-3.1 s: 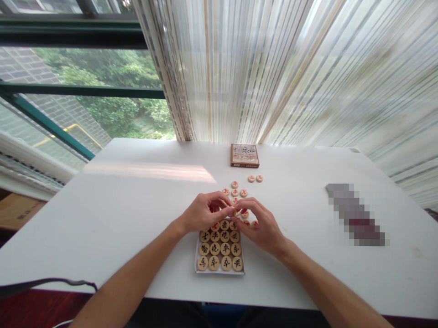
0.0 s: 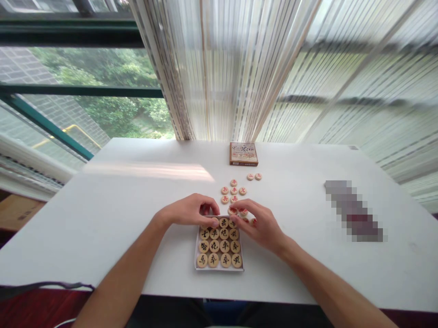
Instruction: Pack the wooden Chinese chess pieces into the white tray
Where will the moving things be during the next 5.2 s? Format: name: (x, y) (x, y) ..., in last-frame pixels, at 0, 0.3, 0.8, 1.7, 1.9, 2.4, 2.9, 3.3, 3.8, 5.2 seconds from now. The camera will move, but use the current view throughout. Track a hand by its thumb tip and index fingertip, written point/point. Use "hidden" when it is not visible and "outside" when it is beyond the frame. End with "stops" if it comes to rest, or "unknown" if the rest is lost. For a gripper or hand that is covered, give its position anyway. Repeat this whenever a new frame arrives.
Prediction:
round wooden chess piece with red character: (233, 212) (230, 216) (226, 222) (224, 223) stops
left hand: (218, 226)/(219, 219) (218, 224)/(219, 218) (218, 225)/(219, 218) (220, 223)/(219, 218) (219, 225)/(219, 218) (216, 233)/(219, 218) (218, 229)/(219, 218) (222, 226)/(219, 218) (223, 224)/(219, 219) (221, 210)/(220, 211)
right hand: (234, 216)/(231, 209) (232, 221)/(231, 217) (226, 228)/(223, 224) (226, 230)/(221, 228) (226, 229)/(222, 227) (226, 229)/(222, 227) (226, 228)/(221, 226) (227, 227)/(222, 224) (227, 226)/(224, 223) (262, 186)/(259, 183)

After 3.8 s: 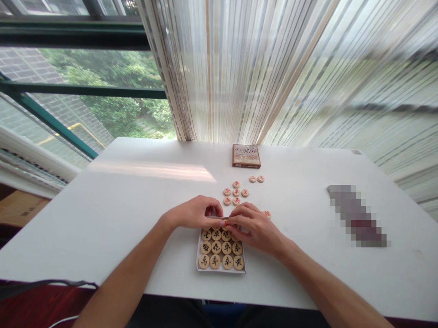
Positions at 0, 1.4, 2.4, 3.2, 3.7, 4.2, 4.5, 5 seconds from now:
round wooden chess piece with red character: (261, 179) (262, 185) (235, 208) (233, 209) stops
left hand: (225, 226)/(221, 220) (223, 212)/(222, 213) (229, 210)/(230, 206) (231, 213)/(232, 206) stops
right hand: (229, 227)/(226, 225) (264, 188)/(261, 185) (238, 213)/(236, 205) (236, 216)/(233, 206) stops

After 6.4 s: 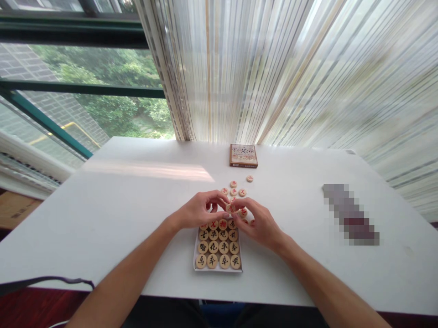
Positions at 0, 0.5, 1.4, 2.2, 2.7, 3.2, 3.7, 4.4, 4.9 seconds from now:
right hand: (235, 215)/(232, 208) (236, 213)/(233, 209) (234, 213)/(239, 215) (235, 214)/(234, 208) stops

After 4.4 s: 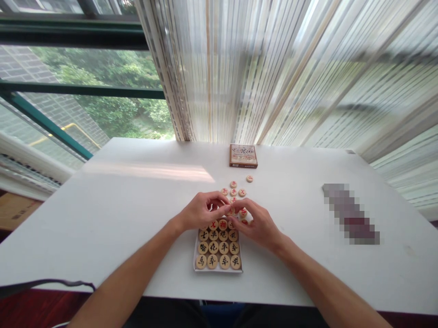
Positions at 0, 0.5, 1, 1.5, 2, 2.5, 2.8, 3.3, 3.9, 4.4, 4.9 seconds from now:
round wooden chess piece with red character: (231, 211) (232, 210) (231, 207) (230, 208) (231, 208) (231, 211) (234, 211) (233, 222) stops
left hand: (230, 209)/(230, 207) (229, 209)/(231, 205) (230, 214)/(231, 205) (231, 217)/(231, 207) (231, 218)/(231, 207) (229, 220)/(232, 211) (227, 226)/(228, 213) (226, 225)/(225, 219) (225, 224)/(225, 219) stops
right hand: (231, 216)/(231, 209) (233, 216)/(233, 208) (237, 214)/(233, 207) (237, 213)/(234, 209) (236, 214)/(235, 210) (233, 215)/(236, 212) (238, 213)/(239, 212) (234, 224)/(236, 224) (233, 224)/(235, 227) (236, 229)/(236, 229) (237, 223)/(239, 225)

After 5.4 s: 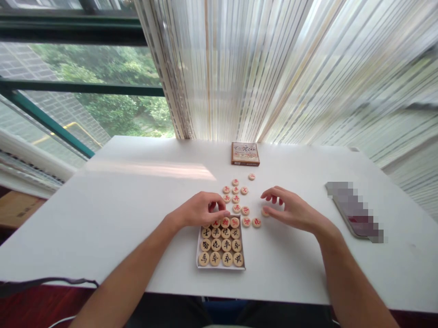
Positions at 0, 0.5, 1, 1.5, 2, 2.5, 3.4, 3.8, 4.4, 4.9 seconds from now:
round wooden chess piece with red character: (265, 212) (264, 210) (262, 205) (264, 209) (268, 221) (268, 221) (268, 221) hidden hidden hidden
round wooden chess piece with red character: (244, 190) (244, 190) (244, 190) (244, 190) (244, 190) (245, 191) (253, 192) (237, 206) (235, 208) (233, 208)
left hand: (229, 215)/(224, 213) (230, 215)/(224, 215) (230, 224)/(224, 216) (230, 219)/(224, 217) (228, 211)/(224, 212) (228, 206)/(225, 210) (230, 203)/(229, 204) (236, 209)/(234, 205) (233, 212)/(234, 206) (231, 215)/(235, 206)
right hand: (267, 209)/(264, 202) (266, 213)/(265, 210) (265, 210)/(264, 207) (267, 213)/(266, 210) (270, 222)/(268, 217) (268, 200)/(246, 191) (254, 198)/(257, 195) (238, 214)/(240, 213) stops

